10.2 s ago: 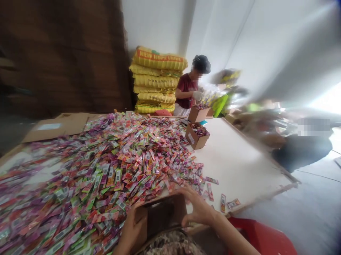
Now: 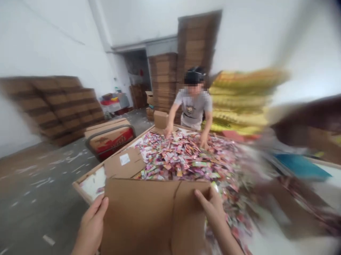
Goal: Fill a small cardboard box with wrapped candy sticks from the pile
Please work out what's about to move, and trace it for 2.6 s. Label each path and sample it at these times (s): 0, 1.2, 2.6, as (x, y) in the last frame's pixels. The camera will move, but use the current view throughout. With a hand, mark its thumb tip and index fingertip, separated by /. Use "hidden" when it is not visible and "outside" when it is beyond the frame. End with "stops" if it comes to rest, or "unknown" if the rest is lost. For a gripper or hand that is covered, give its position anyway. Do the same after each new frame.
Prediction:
small brown cardboard box: (155, 216) outside outside
left hand: (116, 203)/(117, 198) outside/(187, 253) (197, 239)/(204, 232)
right hand: (197, 190)/(201, 181) outside/(251, 245) outside/(244, 253)

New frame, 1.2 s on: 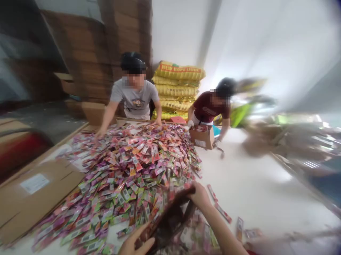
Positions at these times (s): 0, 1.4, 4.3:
small brown cardboard box: (168, 220) (171, 214) (165, 197)
left hand: (150, 239)/(150, 225) (156, 209)/(161, 201) (163, 195)/(150, 181)
right hand: (192, 194)/(191, 187) (186, 204)/(187, 194) (179, 173)/(178, 170)

